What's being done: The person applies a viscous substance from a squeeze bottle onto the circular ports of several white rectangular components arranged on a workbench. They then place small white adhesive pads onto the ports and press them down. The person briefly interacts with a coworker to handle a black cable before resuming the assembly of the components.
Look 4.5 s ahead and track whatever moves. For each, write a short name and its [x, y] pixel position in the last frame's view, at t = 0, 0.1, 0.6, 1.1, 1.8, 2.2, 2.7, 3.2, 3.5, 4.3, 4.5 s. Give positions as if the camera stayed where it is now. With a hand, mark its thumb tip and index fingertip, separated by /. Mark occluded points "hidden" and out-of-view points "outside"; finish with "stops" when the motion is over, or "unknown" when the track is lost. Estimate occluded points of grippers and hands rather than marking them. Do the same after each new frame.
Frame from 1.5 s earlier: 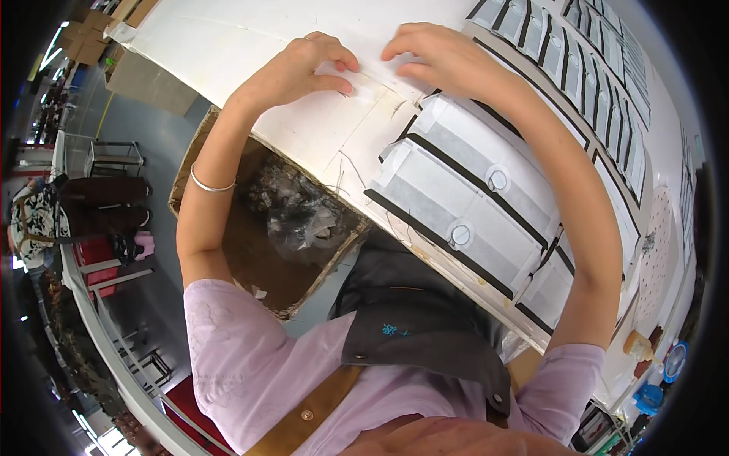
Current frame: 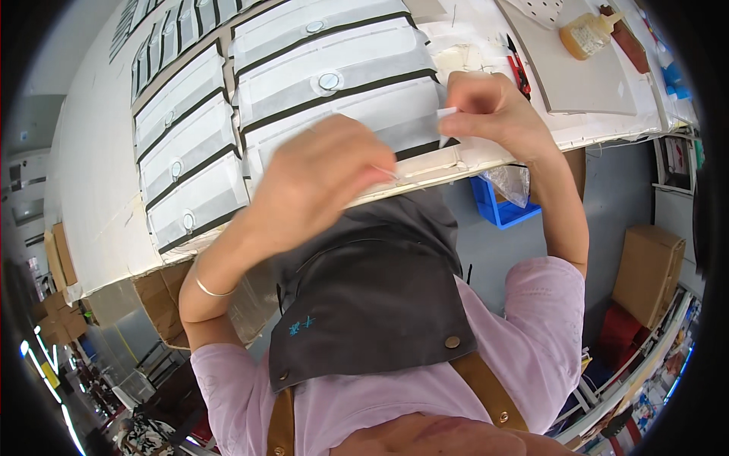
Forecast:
small white tape strip: [445, 123] [439, 115] [438, 111] [439, 107] [456, 117] [440, 111] [435, 110] [440, 111] [441, 111] hidden hidden
bunch of white tape strips: [385, 172] [430, 201] [444, 208] [451, 210] [442, 215] [450, 212] [453, 210] [443, 188] [430, 170] [414, 91] [417, 92]
left hand: [377, 175]/[378, 165] [408, 194]/[410, 186] [423, 201]/[418, 195] [426, 202]/[427, 198] [409, 207]/[408, 205] [422, 208]/[420, 202] [429, 203]/[428, 199] [421, 184]/[419, 173] [420, 170]/[408, 158] [426, 107]/[423, 107] [427, 98]/[423, 108]
right hand: [438, 128]/[449, 125] [435, 116]/[453, 116] [428, 112]/[443, 110] [428, 107]/[447, 109] [446, 118]/[461, 120] [430, 108]/[446, 109] [428, 110]/[439, 101] [467, 120]/[459, 104] [466, 147]/[449, 118] [436, 97]/[441, 93] [437, 90]/[439, 87]

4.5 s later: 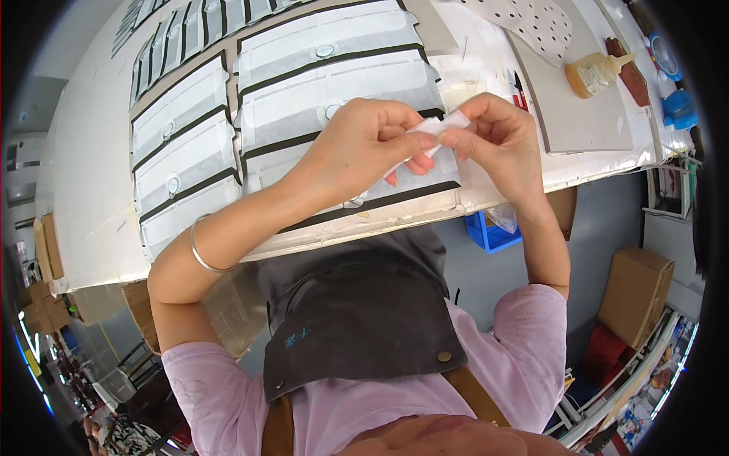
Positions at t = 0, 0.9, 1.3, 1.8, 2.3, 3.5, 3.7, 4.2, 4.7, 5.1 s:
small white tape strip: [451, 123] [432, 88] stops
small white tape strip: hidden hidden hidden hidden [440, 15] [406, 21] [402, 24] stops
bunch of white tape strips: [424, 131] [405, 124] hidden hidden hidden hidden hidden hidden [413, 112] [399, 125]
left hand: [433, 140]/[428, 147] [397, 124]/[399, 114] [399, 137]/[408, 129] [407, 137]/[409, 131] [398, 103]/[405, 98] [388, 63]/[396, 48] [391, 67]/[398, 53] [388, 91]/[392, 84] [390, 109]/[391, 103] [381, 122]/[376, 118]
right hand: [443, 131]/[446, 126] [431, 68]/[432, 74] [427, 69]/[425, 73] [429, 65]/[426, 66] [448, 7]/[452, 4] [405, 25]/[408, 27] [399, 21]/[404, 17] [445, 45]/[437, 38] [453, 93]/[443, 83] [449, 98]/[440, 83]

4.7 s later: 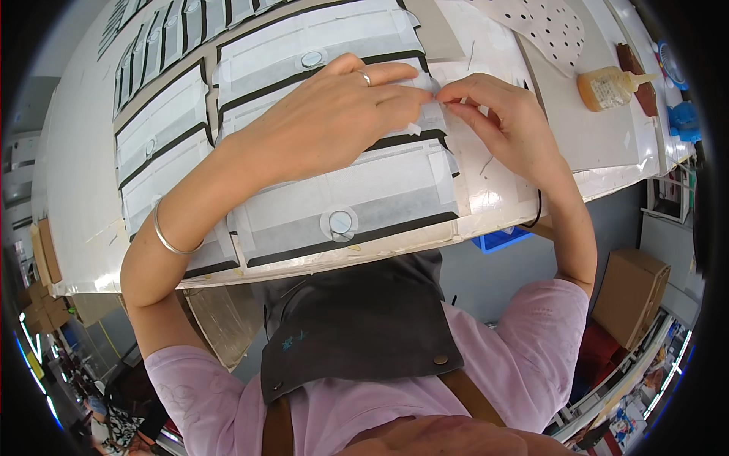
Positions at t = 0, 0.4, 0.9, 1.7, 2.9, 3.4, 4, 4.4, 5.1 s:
white black-edged panel with round snap: [160, 125] [160, 125] [160, 125] [160, 125] [160, 125] [179, 117] [126, 62] outside outside
white black-edged panel with round snap: [312, 40] [312, 40] [312, 40] [312, 40] [309, 44] outside outside outside hidden
white black-edged panel with round snap: [262, 116] [262, 116] [262, 116] [262, 116] [262, 116] [262, 116] [262, 116] [262, 116] [319, 114]
bunch of white tape strips: [411, 130] [396, 145] [396, 122] [433, 85] hidden hidden hidden hidden hidden
left hand: [386, 126]/[388, 119] [376, 141]/[371, 136] [374, 117]/[389, 106] [437, 101]/[424, 108] [174, 92]/[171, 68] [179, 108]/[168, 87] [94, 46]/[94, 48] outside [249, 112]/[237, 65]
right hand: [457, 107]/[447, 96] [453, 113]/[443, 95] [461, 139]/[442, 118] [461, 119]/[445, 80] [350, 35]/outside outside outside outside outside

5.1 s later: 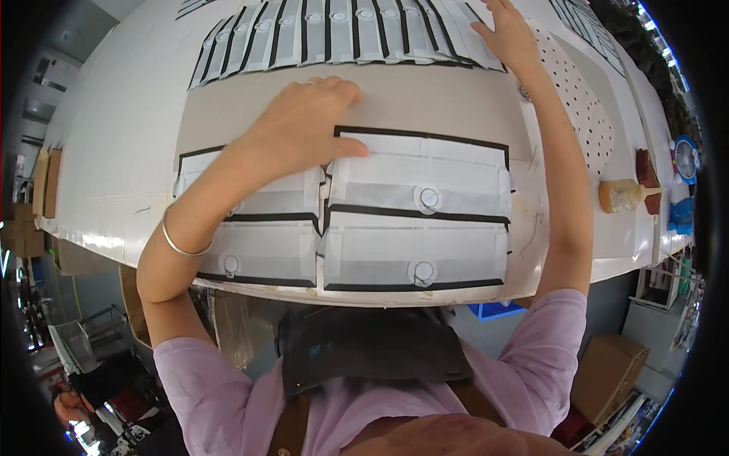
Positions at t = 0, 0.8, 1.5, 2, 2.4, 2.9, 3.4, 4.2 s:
white black-edged panel with round snap: [273, 194] [137, 174] [105, 208] [192, 100] [236, 92] [222, 107] stops
white black-edged panel with round snap: [256, 252] [256, 252] [256, 252] [256, 252] [256, 252] [250, 248] [199, 233] [107, 194]
white black-edged panel with round snap: [421, 176] [304, 64] [229, 123] [226, 139] stops
white black-edged panel with round snap: [417, 250] [417, 250] [417, 250] [417, 250] [417, 250] [417, 250] [383, 153] [246, 62]
left hand: [354, 148]/[353, 99] [107, 170]/[105, 159] [73, 223]/[72, 213] [198, 60]/[204, 50] [242, 63]/[243, 50] [229, 227]/[221, 196] [172, 222]/[164, 210] [75, 235]/[73, 228]
right hand: [475, 23]/[479, 2] [376, 20]/[368, 1] [262, 89]/[252, 71] [240, 56]/[244, 44] [284, 62]/[285, 49] [379, 167]/[377, 138] [422, 144]/[436, 122] [241, 59]/[237, 45]

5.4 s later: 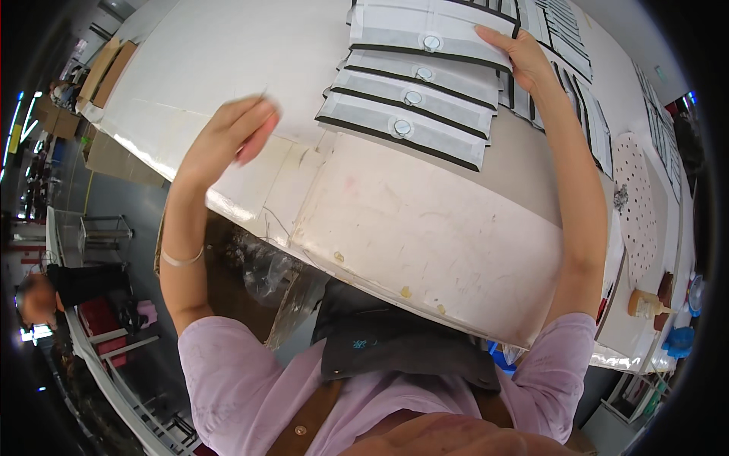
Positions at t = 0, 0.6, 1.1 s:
white black-edged panel with round snap: [433, 25] [428, 40] [497, 74]
left hand: [270, 101]/[260, 136] [236, 166]/[222, 131] [196, 217]/[187, 206]
right hand: [477, 30]/[477, 27] [468, 45]/[474, 32] [543, 260]/[549, 237]

